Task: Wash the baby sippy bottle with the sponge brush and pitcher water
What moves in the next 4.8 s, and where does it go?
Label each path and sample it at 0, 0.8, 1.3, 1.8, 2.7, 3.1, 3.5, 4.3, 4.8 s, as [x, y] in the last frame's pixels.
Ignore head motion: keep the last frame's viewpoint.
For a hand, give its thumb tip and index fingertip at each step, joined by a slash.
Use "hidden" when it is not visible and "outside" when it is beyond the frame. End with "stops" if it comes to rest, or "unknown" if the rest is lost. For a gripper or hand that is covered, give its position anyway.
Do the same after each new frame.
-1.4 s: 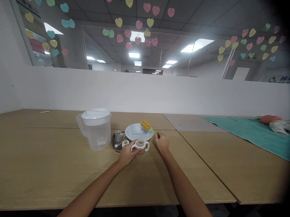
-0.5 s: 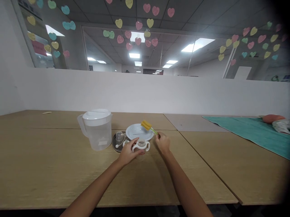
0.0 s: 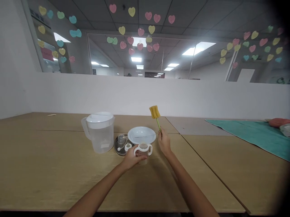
clear sippy bottle with white handles: [143, 151] [129, 133] [132, 135] [128, 134] [144, 151] stops
yellow sponge brush with green handle: [158, 121] [148, 134] [145, 136] [161, 128] [157, 142] [158, 138] [158, 148] stops
thin wire straw brush: [142, 136] [142, 136] [142, 136] [142, 136] [142, 136] [142, 136] [143, 136] [142, 130] [142, 130]
clear silicone nipple with straw: [122, 146] [122, 146] [122, 146] [122, 146] [122, 146] hidden hidden [124, 128] [138, 138]
left hand: [147, 158]/[145, 146] [133, 136]/[131, 127] [132, 138]/[135, 129] [127, 135]/[132, 128] [147, 156]/[143, 144] [127, 140]/[127, 141] [127, 141]/[125, 146] [123, 132]/[124, 131] [139, 138]/[141, 139]
right hand: [161, 132]/[158, 128] [156, 134]/[160, 139] [152, 136]/[157, 140] [173, 131]/[173, 135] [159, 146]/[159, 145] [157, 137]/[157, 134] [154, 134]/[154, 135] [148, 130]/[148, 131] [146, 125]/[147, 128]

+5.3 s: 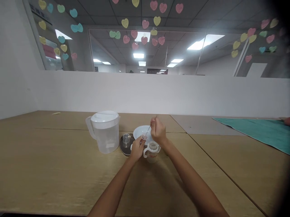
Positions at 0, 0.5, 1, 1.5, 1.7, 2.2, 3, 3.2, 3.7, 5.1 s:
right hand: [154, 120]/[150, 122] [149, 123]/[146, 125] [151, 122]/[149, 124] [150, 121]/[149, 125] [148, 124]/[148, 128] [143, 130]/[143, 134] [139, 134]/[141, 138] [138, 134]/[141, 140] [142, 134]/[144, 137] [158, 116]/[158, 119]

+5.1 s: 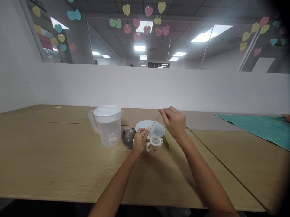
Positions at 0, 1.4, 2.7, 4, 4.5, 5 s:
thin wire straw brush: [155, 121] hidden [151, 133] stops
clear silicone nipple with straw: [149, 130] [150, 131] [153, 124] hidden hidden hidden
white screw collar ring: hidden hidden [138, 142] [138, 140] [137, 141] [152, 147]
left hand: [148, 132]/[150, 132] [149, 134]/[150, 135] [137, 139]/[136, 138] [137, 139]/[136, 139] [136, 139]/[135, 139] [146, 147]/[147, 142]
right hand: [162, 110]/[162, 113] [151, 133]/[149, 131] [154, 125]/[152, 128] unknown

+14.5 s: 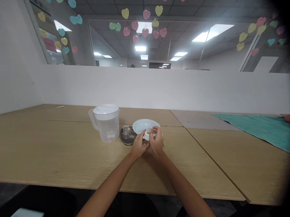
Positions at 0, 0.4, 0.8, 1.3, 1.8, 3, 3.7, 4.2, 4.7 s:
clear dome bottle cap: [126, 131] [126, 131] [126, 131] [126, 131] [126, 130] [153, 131] [149, 133] stops
left hand: [150, 142]/[147, 130] [150, 142]/[146, 130] [150, 143]/[145, 129] [141, 136]/[137, 125] [130, 134]/[129, 127] [146, 140]/[145, 130] [145, 138]/[146, 130] [146, 138]/[148, 132] [146, 140]/[146, 129]
right hand: [152, 132]/[153, 128] [150, 134]/[149, 127] [145, 132]/[148, 130] [147, 132]/[149, 132] [147, 132]/[149, 132] [149, 132]/[156, 125] [146, 135]/[149, 131] stops

